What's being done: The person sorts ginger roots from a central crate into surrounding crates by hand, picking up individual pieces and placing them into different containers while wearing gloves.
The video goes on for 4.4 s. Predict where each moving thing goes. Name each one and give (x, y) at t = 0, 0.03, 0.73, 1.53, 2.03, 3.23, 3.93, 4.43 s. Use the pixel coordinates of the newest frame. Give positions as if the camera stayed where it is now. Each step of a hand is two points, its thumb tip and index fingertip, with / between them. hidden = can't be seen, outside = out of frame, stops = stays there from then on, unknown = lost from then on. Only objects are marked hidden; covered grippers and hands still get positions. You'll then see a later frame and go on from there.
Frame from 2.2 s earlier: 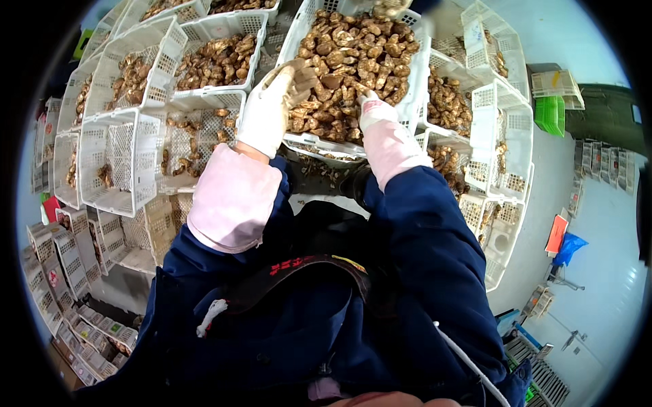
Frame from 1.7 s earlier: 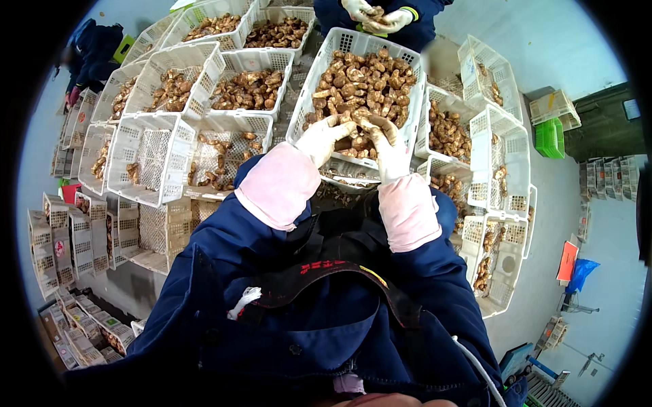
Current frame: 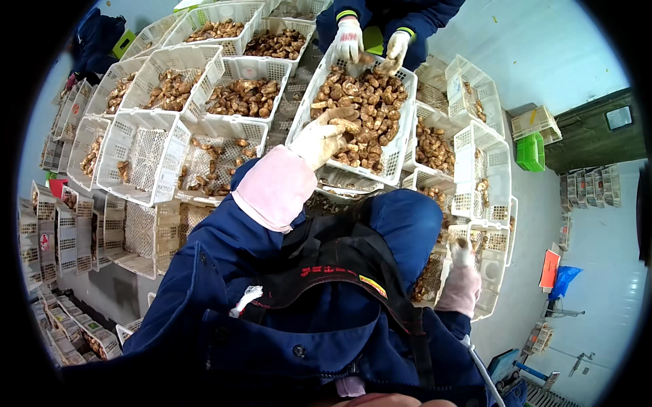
thick brown ginger piece: (343, 114) (341, 115) (362, 141) (367, 144) (365, 145) (241, 62) hidden hidden
left hand: (342, 128)/(350, 112) (345, 126)/(353, 112) (355, 137)/(366, 148) (356, 137)/(367, 161) (359, 138)/(363, 130) (233, 56)/(236, 60) (296, 86)/(304, 83) (304, 82)/(310, 79)
right hand: (452, 230)/(458, 226) (454, 237)/(461, 232) (372, 141)/(364, 140) (370, 145)/(368, 150) (366, 160)/(375, 155) (357, 166)/(348, 162) (353, 166)/(353, 155) (343, 158)/(345, 142)

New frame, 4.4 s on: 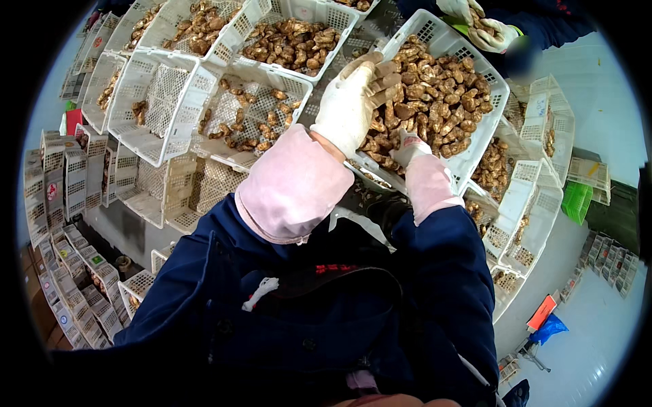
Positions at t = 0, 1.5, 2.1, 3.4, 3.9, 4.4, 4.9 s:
elongated brown ginger piece: hidden (452, 107) (483, 165) hidden hidden hidden hidden
dark-tipped ginger piece: hidden hidden hidden (409, 135) (403, 128) (463, 171) (494, 277)
left hand: (370, 65)/(380, 59) (427, 151)/(420, 133) (427, 188)/(420, 190) (363, 79)/(377, 74) (379, 78)/(387, 71) (425, 138)/(430, 128) (349, 79)/(362, 69)
right hand: (394, 154)/(401, 132) (460, 173)/(450, 155) (468, 186)/(462, 170) (406, 152)/(413, 130) (415, 145)/(412, 140) (479, 201)/(477, 189) (485, 273)/(494, 269)

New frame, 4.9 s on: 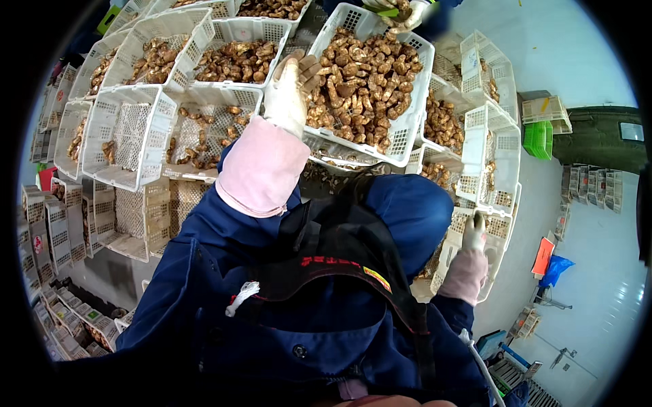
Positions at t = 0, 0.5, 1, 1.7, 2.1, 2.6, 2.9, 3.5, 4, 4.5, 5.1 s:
tan ginger piece: hidden hidden (364, 104) (386, 110) (385, 107) (381, 116) (444, 135) hidden hidden hidden hidden
stubby brown ginger piece: hidden hidden hidden (366, 112) (361, 117) (356, 125) (348, 118) (362, 112) (258, 1) hidden hidden
left hand: (294, 60)/(303, 53) (308, 49)/(321, 45) (348, 69)/(352, 60) (372, 106)/(373, 128) (368, 105)/(376, 131) (363, 108)/(370, 127) (356, 107)/(363, 118) (369, 108)/(370, 103) (243, 0)/outside (294, 53)/(303, 51) (299, 43)/(307, 40)
right hand: (468, 217)/(477, 212) (329, 125)/(329, 108) (370, 108)/(371, 101) (380, 110)/(374, 108) (378, 110)/(373, 119) (374, 113)/(374, 112) (439, 137)/(440, 128) (420, 143)/(422, 137) (357, 146)/(357, 129) (362, 121)/(361, 111) (324, 123)/(331, 114)

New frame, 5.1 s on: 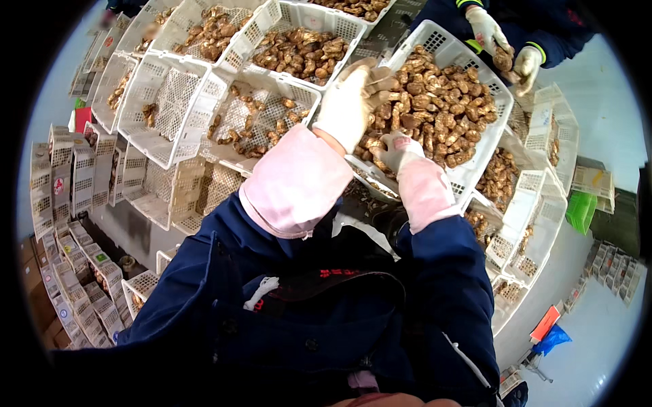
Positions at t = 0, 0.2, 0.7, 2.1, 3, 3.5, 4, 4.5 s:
large long ginger piece: (385, 144) (399, 138) (422, 171) (494, 294) hidden hidden hidden hidden
slender tan ginger piece: hidden hidden hidden hidden (418, 146) (426, 169) (435, 172) hidden
left hand: (365, 66)/(375, 63) (365, 75)/(376, 73) (408, 155)/(427, 150) (374, 112)/(383, 104) (394, 108)/(405, 97) (417, 162)/(419, 163) (409, 157)/(416, 175) (367, 95)/(388, 95)
right hand: (375, 150)/(384, 140) (408, 157)/(414, 150) (421, 185)/(420, 177) (486, 288)/(494, 287) (418, 161)/(428, 147) (435, 193)/(442, 166) (444, 181)/(438, 166) (467, 195)/(472, 183)

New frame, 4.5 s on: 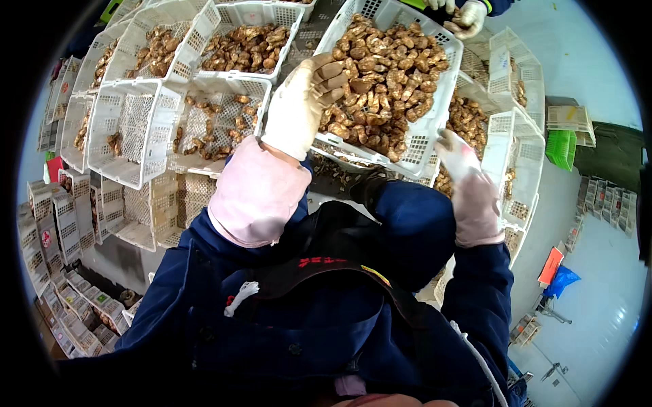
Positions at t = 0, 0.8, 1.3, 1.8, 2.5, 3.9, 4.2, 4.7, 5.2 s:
small brown ginger piece: hidden (389, 118) (394, 141) (488, 243) hidden hidden hidden hidden hidden
knobby brown ginger piece: hidden hidden hidden hidden hidden (392, 150) (383, 140) outside hidden
left hand: (321, 60)/(344, 58) (390, 120)/(399, 107) (387, 133)/(398, 118) (310, 71)/(323, 62) (321, 58)/(335, 53) (384, 130)/(398, 121) (383, 137)/(388, 126) outside (313, 45)/(318, 37)
right hand: (445, 153)/(448, 141) (397, 125)/(383, 122) (403, 149)/(386, 144) (492, 245)/(491, 232) (383, 111)/(381, 99) (409, 144)/(390, 147) (394, 144)/(377, 145) (392, 144)/(380, 137) (343, 126)/(348, 109)

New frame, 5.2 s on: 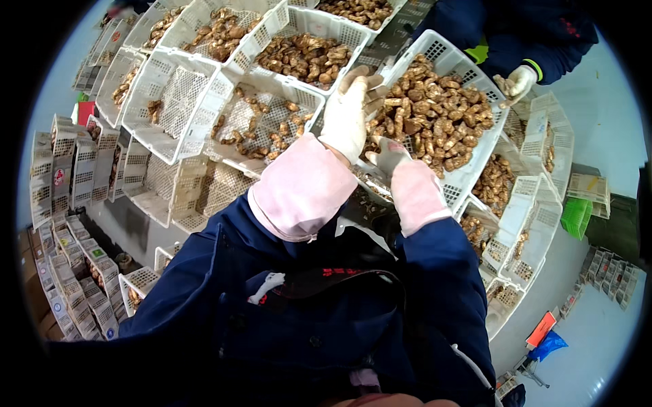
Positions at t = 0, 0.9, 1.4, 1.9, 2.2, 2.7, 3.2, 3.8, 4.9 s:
plump tan ginger piece: (375, 144) (421, 164) (431, 184) (411, 159) hidden hidden hidden hidden hidden
left hand: (365, 80)/(369, 72) (419, 178)/(416, 173) (417, 177)/(418, 190) (413, 156)/(398, 168) outside (364, 63)/(374, 62) (369, 64)/(380, 64) (372, 68)/(384, 67) (416, 88)/(431, 95)
right hand: (373, 158)/(380, 141) (436, 183)/(431, 167) (439, 188)/(424, 188) (411, 186)/(408, 174) (401, 183)/(398, 172) (389, 164)/(388, 150) (403, 163)/(407, 159) (393, 146)/(393, 146) (425, 153)/(433, 147)

